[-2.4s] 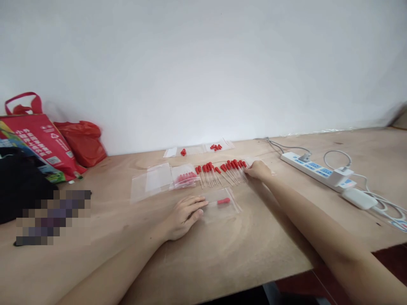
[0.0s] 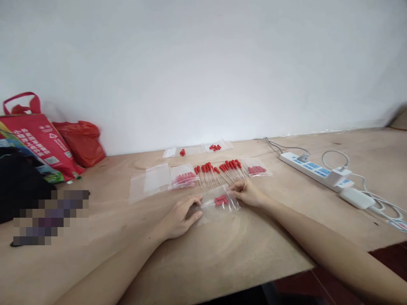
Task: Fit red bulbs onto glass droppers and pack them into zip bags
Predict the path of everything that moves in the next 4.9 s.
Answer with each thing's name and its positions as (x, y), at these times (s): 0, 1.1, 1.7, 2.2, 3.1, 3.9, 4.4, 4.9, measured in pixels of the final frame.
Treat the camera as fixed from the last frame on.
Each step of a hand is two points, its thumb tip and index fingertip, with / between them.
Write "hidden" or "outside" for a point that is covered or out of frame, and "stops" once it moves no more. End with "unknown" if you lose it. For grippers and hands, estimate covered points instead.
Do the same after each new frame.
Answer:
red-bulb glass dropper: hidden (241, 177) (234, 184) (221, 195) hidden hidden hidden hidden
red-bulb glass dropper: hidden hidden hidden hidden (242, 167) (243, 175) (246, 174) (240, 181)
left hand: (200, 212)/(202, 209) (201, 214)/(206, 203) (201, 214)/(205, 202) (200, 213)/(205, 201) (201, 214)/(207, 204) stops
right hand: (229, 191)/(229, 193) (236, 178)/(243, 168) (235, 178)/(240, 177) (224, 194)/(225, 194) (241, 170)/(241, 167) (240, 177)/(246, 170) (243, 174)/(250, 165) (238, 179)/(242, 174)

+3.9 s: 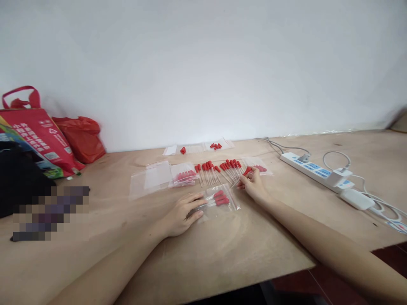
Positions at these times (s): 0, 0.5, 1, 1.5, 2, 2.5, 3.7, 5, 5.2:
clear zip bag: (219, 202) (219, 201) (219, 202) (219, 202) (218, 201) (218, 201) (218, 202) (209, 200) (209, 201)
red-bulb glass dropper: (244, 175) (246, 174) (240, 180) (229, 187) (218, 194) hidden hidden hidden hidden
red-bulb glass dropper: hidden hidden hidden hidden hidden (243, 168) (240, 183) (227, 198) (218, 202)
right hand: (240, 176)/(246, 169) (244, 173)/(251, 164) (238, 178)/(243, 173) (228, 187)/(231, 185) (225, 193)/(228, 191) (240, 171)/(239, 168) (236, 190)/(240, 172) (233, 195)/(238, 193) (226, 198)/(231, 199)

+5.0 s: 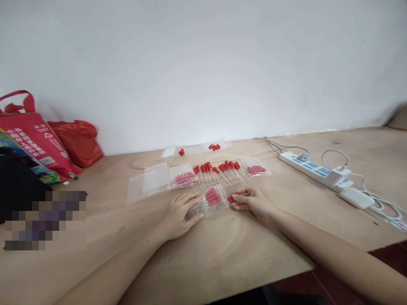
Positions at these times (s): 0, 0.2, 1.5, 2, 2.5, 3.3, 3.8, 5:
clear zip bag: (209, 202) (209, 204) (222, 178) (242, 172) (255, 168) stops
clear zip bag: (137, 188) (137, 188) (137, 188) (140, 185) (143, 176) (212, 211) stops
red-bulb glass dropper: (226, 200) (217, 204) hidden hidden hidden hidden hidden hidden
red-bulb glass dropper: hidden hidden hidden hidden hidden (238, 175) (238, 167) (228, 191)
left hand: (201, 215)/(204, 198) (201, 214)/(205, 198) (193, 204)/(196, 188) (157, 187)/(153, 182) (144, 175)/(147, 171) (199, 240)/(207, 229) (205, 234)/(214, 217) (204, 229)/(215, 211)
right hand: (232, 197)/(237, 194) (225, 200)/(230, 201) (236, 167)/(240, 172) unknown

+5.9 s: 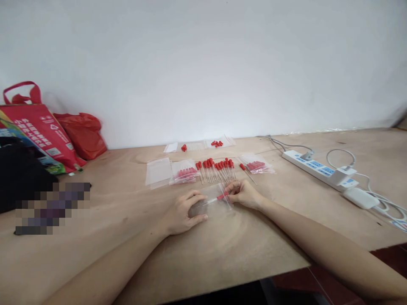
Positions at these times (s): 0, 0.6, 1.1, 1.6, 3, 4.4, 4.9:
clear zip bag: (212, 202) (216, 202) (216, 201) (215, 201) (210, 202) (220, 202) (220, 201)
red-bulb glass dropper: (245, 171) (244, 169) (245, 167) (241, 175) (218, 201) hidden hidden
red-bulb glass dropper: hidden hidden hidden hidden hidden (237, 165) (240, 177)
left hand: (206, 217)/(209, 200) (203, 210)/(211, 203) (199, 211)/(208, 204) (198, 211)/(208, 201) (197, 211)/(198, 203) (198, 217)/(207, 204) (199, 216)/(208, 202)
right hand: (222, 200)/(226, 196) (236, 178)/(235, 180) (249, 174)/(247, 164) (235, 175)/(245, 161) (224, 212)/(220, 199) (235, 167)/(236, 158) (237, 179)/(241, 166)

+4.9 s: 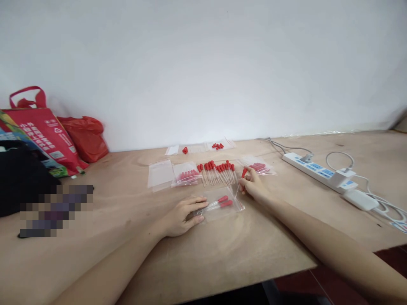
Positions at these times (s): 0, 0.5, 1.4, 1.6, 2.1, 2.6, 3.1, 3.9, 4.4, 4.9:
red-bulb glass dropper: (242, 179) (243, 180) (242, 182) (242, 185) (239, 187) (223, 198) hidden hidden hidden hidden
red-bulb glass dropper: hidden hidden hidden hidden hidden hidden (235, 171) (243, 182) (232, 191) (221, 196)
right hand: (239, 182)/(242, 168) (240, 180)/(244, 171) (241, 182)/(247, 175) (240, 184)/(245, 177) (238, 185)/(245, 180) (228, 198)/(227, 198) (237, 176)/(238, 170) (238, 183)/(244, 171) (231, 193)/(233, 188) (230, 200)/(235, 198)

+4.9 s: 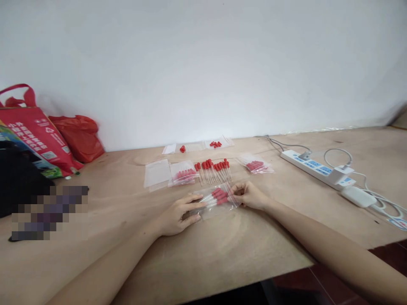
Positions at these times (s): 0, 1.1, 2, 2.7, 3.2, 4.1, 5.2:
clear zip bag: (218, 200) hidden (219, 201) (218, 202) (222, 206) (244, 166) (251, 166)
clear zip bag: (156, 173) (156, 173) (156, 173) (156, 173) (156, 173) (158, 173) (222, 216)
red-bulb glass dropper: hidden (236, 166) (229, 191) (220, 198) hidden hidden hidden
right hand: (226, 199)/(232, 197) (233, 168)/(235, 162) (230, 190)/(231, 188) (224, 196)/(229, 198) (224, 191)/(228, 192) (250, 166)/(255, 164) (226, 169)/(226, 161)

